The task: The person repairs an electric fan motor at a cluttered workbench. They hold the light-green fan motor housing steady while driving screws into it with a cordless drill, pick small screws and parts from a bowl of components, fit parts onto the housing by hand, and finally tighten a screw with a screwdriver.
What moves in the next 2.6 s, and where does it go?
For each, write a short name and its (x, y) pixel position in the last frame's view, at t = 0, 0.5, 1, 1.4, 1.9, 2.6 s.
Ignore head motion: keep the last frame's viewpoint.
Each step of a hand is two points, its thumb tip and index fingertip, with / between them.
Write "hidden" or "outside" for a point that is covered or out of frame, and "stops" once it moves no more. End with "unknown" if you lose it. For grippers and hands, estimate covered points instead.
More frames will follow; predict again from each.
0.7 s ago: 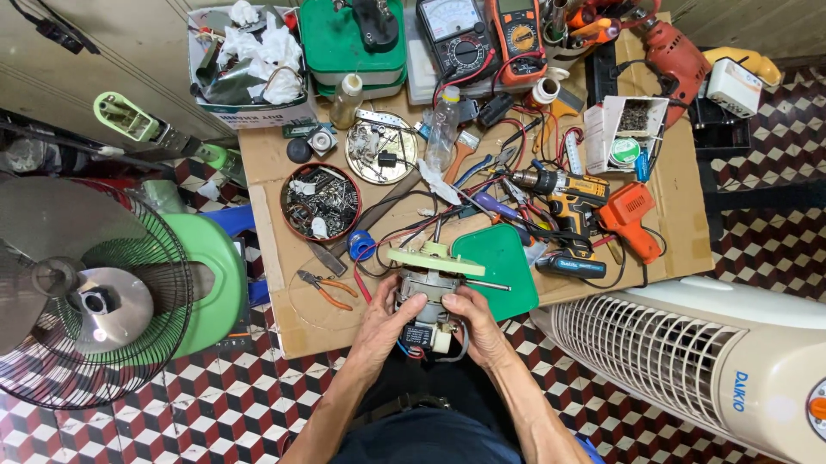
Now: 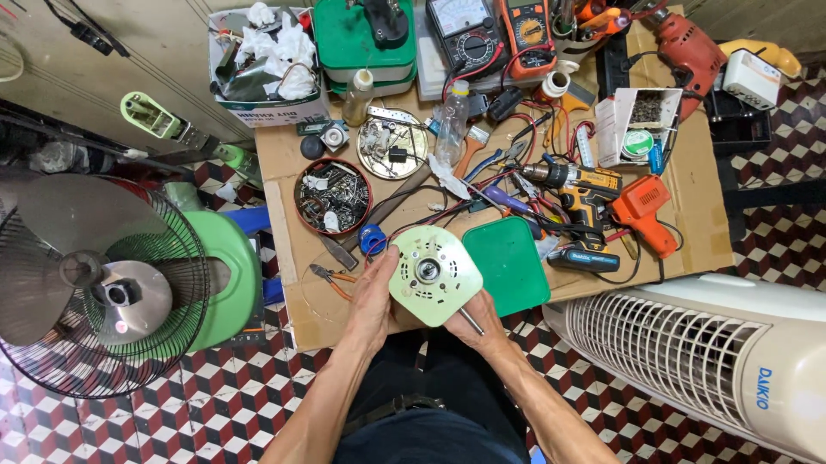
fan motor with light-green housing: (432, 275) (444, 278) (445, 261) (458, 256) stops
purple-handled screwdriver: (494, 195) (494, 195) (494, 195) (488, 192) (541, 187) (524, 235)
left hand: (391, 251)/(411, 246) (422, 244)/(428, 249) (428, 233)/(410, 225) (470, 275)/(404, 247) (481, 266)/(416, 248) (481, 265)/(419, 249)
right hand: (431, 307)/(436, 275) (497, 321)/(521, 285) (535, 218)/(535, 211) (503, 199)/(499, 181) (558, 191)/(559, 163) (542, 230)/(539, 205)

